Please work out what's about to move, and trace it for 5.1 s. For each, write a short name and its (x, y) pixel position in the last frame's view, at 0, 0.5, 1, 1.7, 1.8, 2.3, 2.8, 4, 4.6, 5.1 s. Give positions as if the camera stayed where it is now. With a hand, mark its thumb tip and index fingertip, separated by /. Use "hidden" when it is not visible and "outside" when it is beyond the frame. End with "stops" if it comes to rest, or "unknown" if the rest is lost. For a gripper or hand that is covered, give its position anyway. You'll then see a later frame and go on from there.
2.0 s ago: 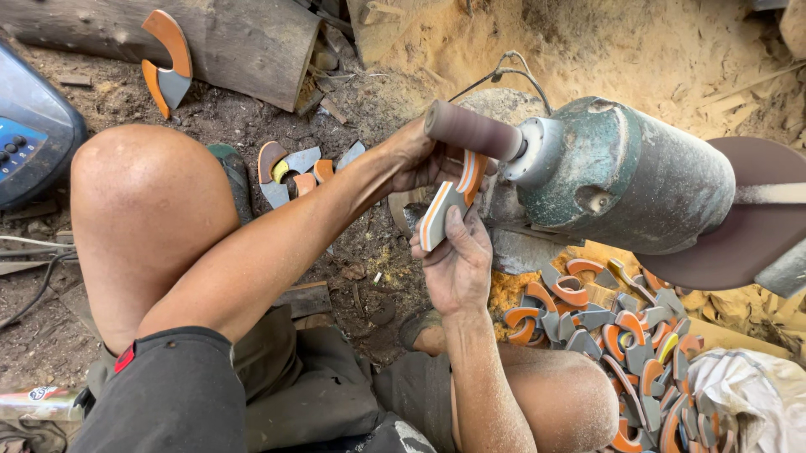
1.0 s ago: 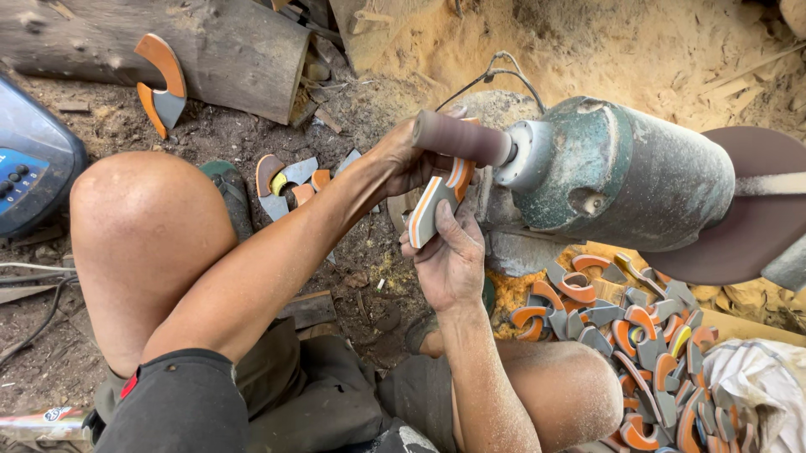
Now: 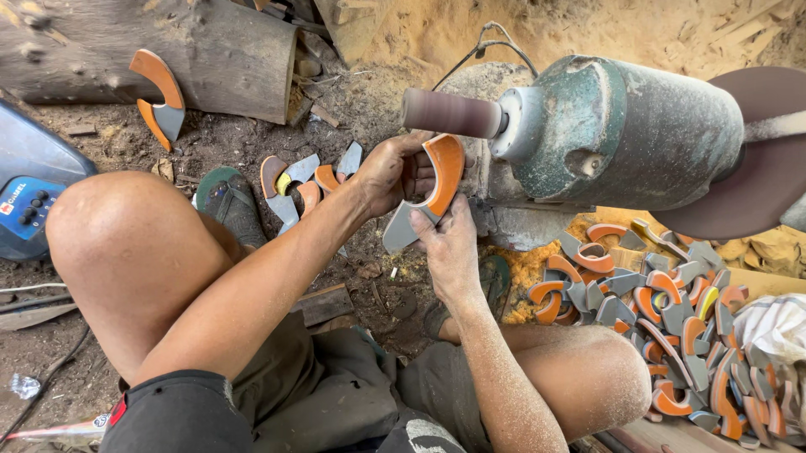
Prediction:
curved orange and gray laminated handle piece: (432, 204) (436, 192) (430, 201) (460, 97) (460, 96) (465, 95) (455, 113) (413, 150) (426, 188) (437, 164)
left hand: (424, 133)/(452, 145) (437, 137)/(449, 143) (430, 156)/(449, 144) (435, 118)/(446, 117) (441, 110)/(451, 105) (443, 106)/(453, 99) (438, 141)/(447, 130) (411, 148)/(418, 138) (389, 126)/(395, 122) (429, 137)/(438, 118)
right hand: (414, 213)/(429, 195) (452, 164)/(423, 186) (452, 191)/(414, 206) (416, 154)/(423, 164) (415, 147)/(424, 159) (416, 141)/(423, 153) (428, 171)/(438, 145) (429, 177)/(431, 166) (425, 208)/(419, 212) (410, 169)/(413, 182)

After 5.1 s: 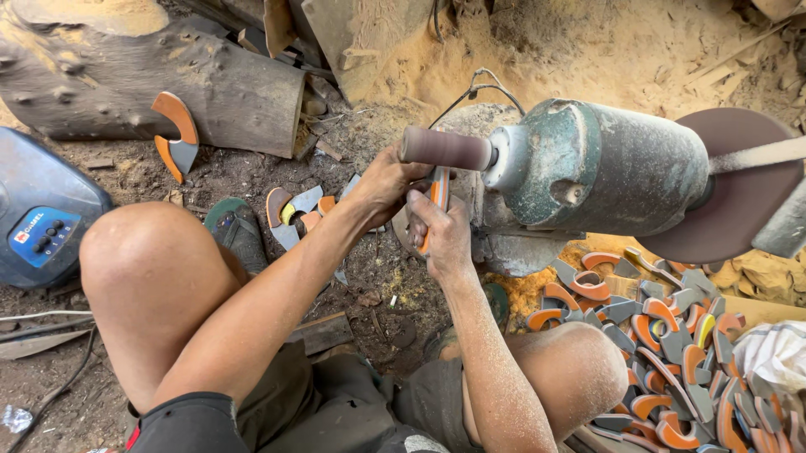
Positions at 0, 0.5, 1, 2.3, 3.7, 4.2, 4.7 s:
curved orange and gray laminated handle piece: (440, 191) (445, 170) (440, 190) (445, 190) (450, 200) (440, 187) (442, 191)
left hand: (431, 167)/(440, 150) (442, 150)/(445, 116) (435, 163)/(446, 147) (443, 161)/(454, 148) (446, 173)/(461, 158) (433, 146)/(438, 137) (433, 156)/(441, 141)
right hand: (414, 197)/(417, 209) (420, 178)/(424, 193) (415, 197)/(416, 206) (420, 202)/(420, 217) (436, 223)/(436, 234) (422, 178)/(425, 189) (421, 189)/(422, 195)

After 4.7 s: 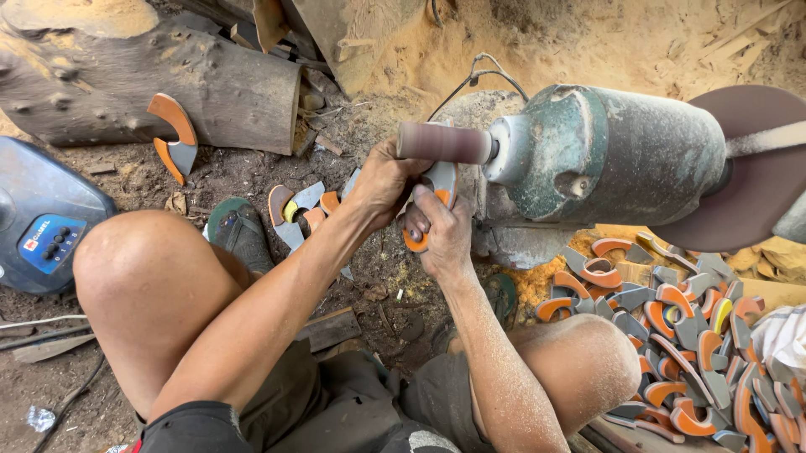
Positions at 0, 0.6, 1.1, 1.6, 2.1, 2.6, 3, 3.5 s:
curved orange and gray laminated handle piece: (441, 193) (439, 222) (443, 183) (441, 180) (438, 215) (446, 214) (452, 185) (450, 208)
left hand: (430, 156)/(439, 140) (425, 179)/(438, 166) (433, 148)/(445, 137) (434, 134)/(442, 120) (436, 172)/(449, 154) (433, 173)/(453, 155) (436, 134)/(453, 144) (439, 161)/(459, 155)
right hand: (418, 192)/(420, 199) (448, 209)/(427, 212) (452, 166)/(435, 176) (452, 161)/(431, 170) (444, 201)/(429, 210) (460, 200)/(441, 209) (459, 167)/(450, 171) (467, 182)/(449, 189)

